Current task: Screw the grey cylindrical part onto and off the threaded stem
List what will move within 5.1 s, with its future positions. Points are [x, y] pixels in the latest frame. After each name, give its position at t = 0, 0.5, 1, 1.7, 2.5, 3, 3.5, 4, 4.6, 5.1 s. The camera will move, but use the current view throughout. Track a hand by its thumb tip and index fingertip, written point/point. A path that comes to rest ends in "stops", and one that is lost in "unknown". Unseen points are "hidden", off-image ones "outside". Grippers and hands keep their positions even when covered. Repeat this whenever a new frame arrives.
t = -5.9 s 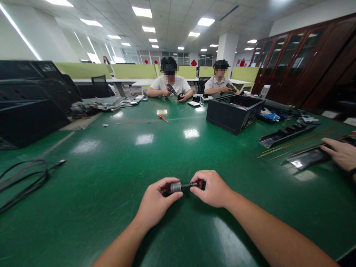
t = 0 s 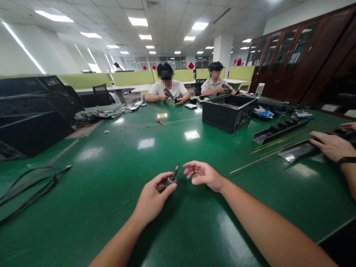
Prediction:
grey cylindrical part with shaft: [171, 181] [172, 187] stops
dark threaded stem: [176, 171] [184, 182] [188, 186] stops
left hand: [175, 185]/[173, 176] [176, 191]/[176, 182] [178, 192]/[180, 184] [178, 192]/[180, 183] [179, 193]/[180, 184] [179, 192]/[180, 183] [178, 192]/[180, 183] [178, 192]/[179, 183] stops
right hand: [190, 187]/[184, 170] [186, 196]/[181, 185] [183, 194]/[181, 188] [183, 192]/[182, 190] stops

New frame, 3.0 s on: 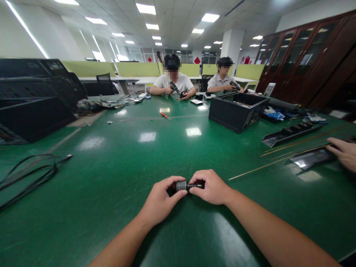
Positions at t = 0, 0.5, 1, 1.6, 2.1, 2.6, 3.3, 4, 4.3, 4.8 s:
left hand: [185, 191]/[186, 181] [184, 191]/[186, 181] [185, 190]/[185, 181] [184, 190]/[185, 181] [183, 189]/[183, 180] [182, 190]/[181, 181] [182, 190]/[180, 180] stops

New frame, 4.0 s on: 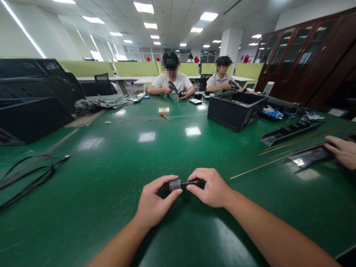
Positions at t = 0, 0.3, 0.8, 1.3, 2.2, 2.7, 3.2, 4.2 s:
grey cylindrical part with shaft: [175, 185] [174, 184] [174, 184] [174, 183] [172, 181] [171, 181] [170, 181] [167, 179]
left hand: [179, 189]/[178, 179] [178, 189]/[177, 179] [179, 188]/[177, 178] [178, 188]/[176, 177] [176, 186]/[174, 177] [176, 186]/[173, 176] [175, 186]/[173, 176] [174, 183]/[169, 174]

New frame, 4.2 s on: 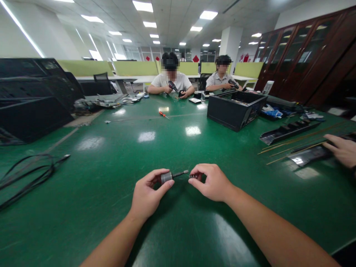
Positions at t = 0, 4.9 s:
left hand: [173, 182]/[169, 173] [146, 202]/[141, 186]
right hand: [190, 182]/[191, 180] [190, 183]/[181, 177]

